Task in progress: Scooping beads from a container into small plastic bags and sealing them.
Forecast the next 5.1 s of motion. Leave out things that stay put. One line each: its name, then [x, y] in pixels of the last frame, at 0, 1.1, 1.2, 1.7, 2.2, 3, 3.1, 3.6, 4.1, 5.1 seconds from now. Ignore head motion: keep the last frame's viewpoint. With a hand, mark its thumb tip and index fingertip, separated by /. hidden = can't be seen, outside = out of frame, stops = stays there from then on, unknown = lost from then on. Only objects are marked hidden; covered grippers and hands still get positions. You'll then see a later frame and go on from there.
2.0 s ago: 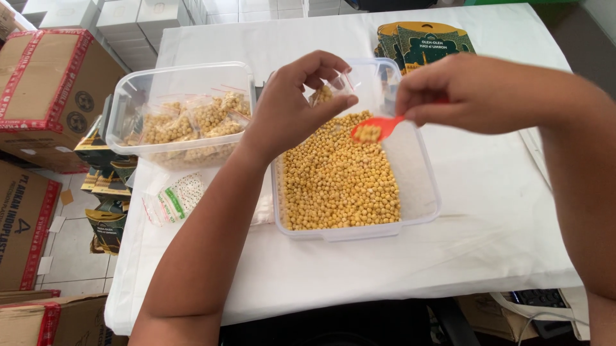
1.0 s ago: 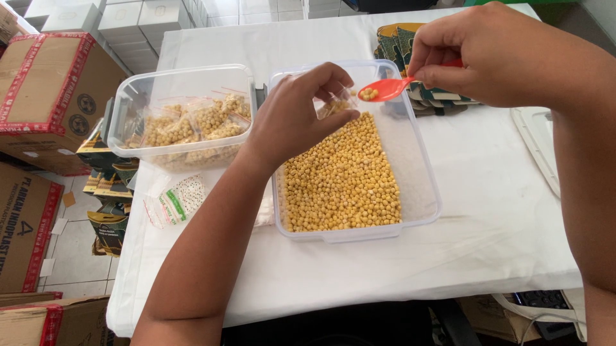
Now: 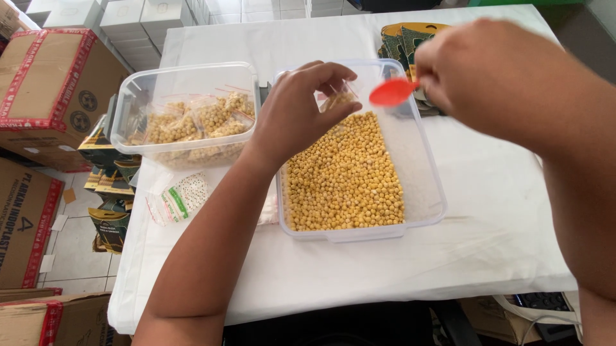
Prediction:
red plastic spoon: [410, 86] [405, 105] [420, 80] [408, 82] [406, 72] [352, 196] stops
small clear zip bag: [339, 97] [334, 93] [340, 97] [342, 101] [342, 97] [330, 88] [333, 82] [349, 82] [351, 89] [309, 20]
left hand: [360, 106]/[354, 82] [359, 102]/[357, 77] [364, 113]/[358, 83] [366, 118]/[361, 87] [362, 110]/[358, 81] [362, 88]/[327, 74] [363, 93]/[329, 68] [341, 62]/[334, 73] [344, 69]/[329, 81] [310, 38]/[301, 23]
right hand: [425, 80]/[437, 91] [421, 105]/[420, 108] [442, 77]/[435, 81] [429, 77]/[427, 83] [425, 65]/[432, 77] [344, 89]/[353, 88] [351, 71]/[356, 76] [355, 60]/[360, 65] [352, 68]/[356, 73] [346, 61]/[360, 100]

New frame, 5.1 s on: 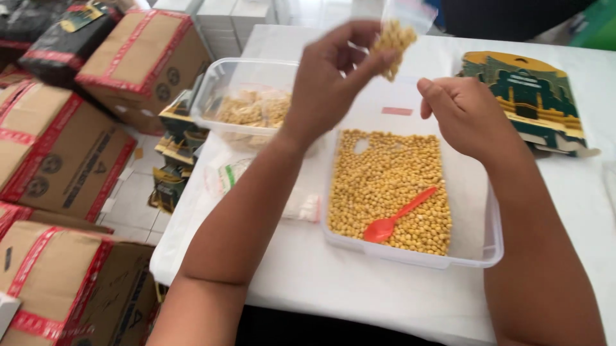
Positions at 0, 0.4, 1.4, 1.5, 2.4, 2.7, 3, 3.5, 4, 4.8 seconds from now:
small clear zip bag: [398, 37] [276, 38] hidden hidden hidden hidden hidden hidden hidden hidden
small clear zip bag: hidden hidden hidden [282, 216] [434, 86] [426, 83] [425, 98] [418, 109] stops
left hand: [395, 53]/[389, 39] [279, 46]/[270, 33] [272, 219]/[266, 224] [277, 222]/[267, 224] [419, 74]/[432, 79] [412, 79]/[402, 79] [439, 99]/[405, 110] [429, 92]/[411, 113] [418, 97]/[407, 107] [414, 112]/[403, 118]
right hand: [423, 81]/[426, 122] [409, 94]/[419, 128] [406, 99]/[421, 124] [405, 100]/[419, 124] [446, 86]/[453, 93] [443, 81]/[441, 88] [419, 97]/[424, 103] [405, 112]/[421, 114] [420, 102]/[429, 110] [429, 103]/[434, 113]

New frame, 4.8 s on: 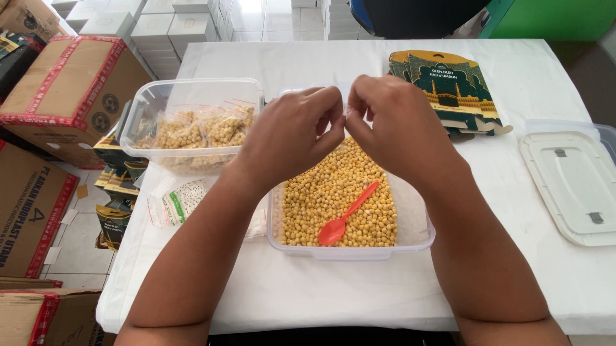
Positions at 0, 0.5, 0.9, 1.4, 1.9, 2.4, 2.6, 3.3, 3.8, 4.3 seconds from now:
red plastic spoon: [346, 216] [346, 216] [346, 216] [346, 216] [345, 219] [323, 184] [323, 210] [419, 112] [393, 118] [389, 124]
small clear zip bag: [344, 117] [352, 110] [351, 116] [349, 108] [340, 103] [340, 103] [339, 102] [347, 117] [344, 124] [346, 131]
left hand: [339, 119]/[330, 125] [359, 119]/[351, 92] [366, 125]/[355, 103] [367, 125]/[354, 92] [351, 107]/[346, 87] [351, 117]/[342, 86] [351, 111]/[343, 85] [365, 141]/[355, 104] [365, 147]/[363, 111] [363, 150]/[362, 124]
right hand: [352, 108]/[358, 117] [352, 102]/[362, 115] [349, 111]/[376, 125] [358, 107]/[368, 115] [364, 208]/[364, 214] [344, 176]/[336, 189] [332, 202]/[340, 209] [436, 110]/[441, 114] [412, 116]/[410, 125] [406, 123]/[411, 134]

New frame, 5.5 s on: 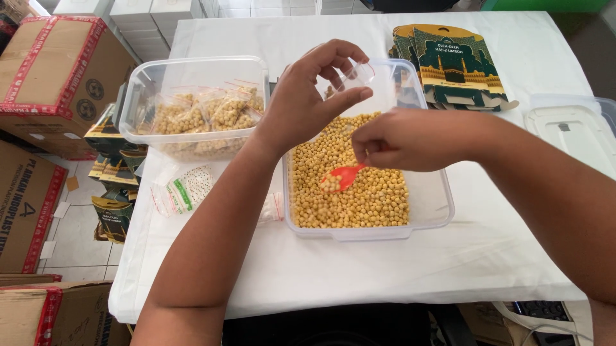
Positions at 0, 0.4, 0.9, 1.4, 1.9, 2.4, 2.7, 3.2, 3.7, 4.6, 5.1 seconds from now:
red plastic spoon: [357, 168] [415, 110] [425, 77] [429, 79] [358, 204] [387, 146] [434, 76] [429, 81] [443, 66] [378, 173] [385, 156]
small clear zip bag: [350, 81] [354, 91] [358, 101] [354, 94] [357, 75] [352, 84] [358, 94] [356, 97] [357, 94] [356, 95] [354, 84]
left hand: [371, 92]/[362, 67] [374, 108]/[370, 77] [378, 122]/[369, 87] [376, 108]/[369, 76] [369, 89]/[362, 47] [364, 81]/[361, 62] [374, 114]/[368, 85] [376, 113]/[368, 85] [375, 114]/[368, 84] [372, 116]/[366, 77] [367, 90]/[365, 71]
right hand: [369, 157]/[373, 170] [429, 108]/[435, 115] [449, 73]/[454, 81] [447, 71]/[475, 91] [363, 199]/[371, 204] [397, 140]/[399, 151] [455, 72]/[457, 75] [452, 78]/[445, 83] [461, 59]/[464, 65] [391, 164]/[394, 173] [394, 148]/[402, 159]

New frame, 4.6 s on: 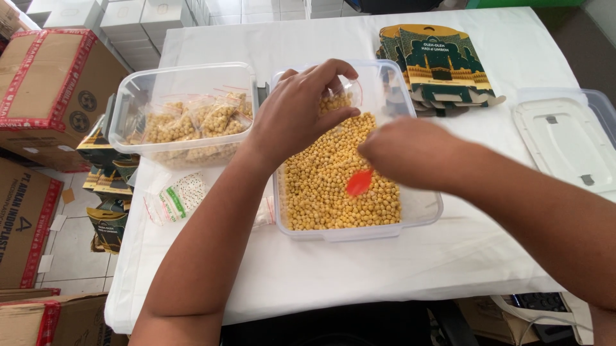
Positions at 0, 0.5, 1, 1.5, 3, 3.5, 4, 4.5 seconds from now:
red plastic spoon: [368, 173] [372, 155] [420, 73] [409, 79] [346, 187] stops
small clear zip bag: [342, 97] [339, 86] [343, 101] [344, 104] [347, 80] [347, 95] [336, 87] [206, 58]
left hand: [359, 117]/[351, 79] [351, 92]/[348, 73] [361, 119]/[351, 88] [363, 119]/[351, 89] [336, 66]/[330, 70] [344, 77]/[334, 82] [328, 68]/[325, 76] [207, 20]/[195, 51]
right hand: [381, 163]/[384, 172] [382, 147]/[390, 158] [438, 68]/[441, 68] [432, 73]/[432, 78] [362, 61]/[366, 63] [345, 74]/[352, 78] [367, 78]/[371, 82] [339, 105]/[363, 121]

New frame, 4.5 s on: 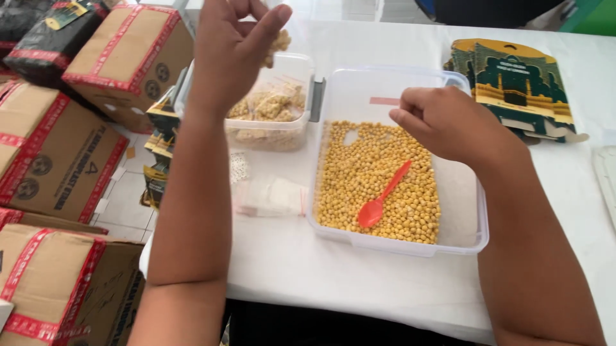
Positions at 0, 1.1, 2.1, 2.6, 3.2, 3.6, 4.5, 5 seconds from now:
small clear zip bag: hidden [276, 205] [421, 81] [413, 85] [405, 91] [409, 89] [409, 90] [415, 93]
left hand: [285, 9]/[268, 37] [266, 214]/[265, 211] [404, 65]/[408, 61] [430, 94]/[394, 99] [402, 82]/[393, 96] [415, 79]/[400, 98] [405, 89]/[392, 95] [410, 98]/[397, 101]
right hand: [394, 111]/[416, 132] [390, 123]/[414, 130] [432, 82]/[436, 90] [408, 94]/[417, 102] [406, 92]/[409, 99] [402, 86]/[412, 98] [415, 92]/[427, 101] [420, 95]/[433, 98]

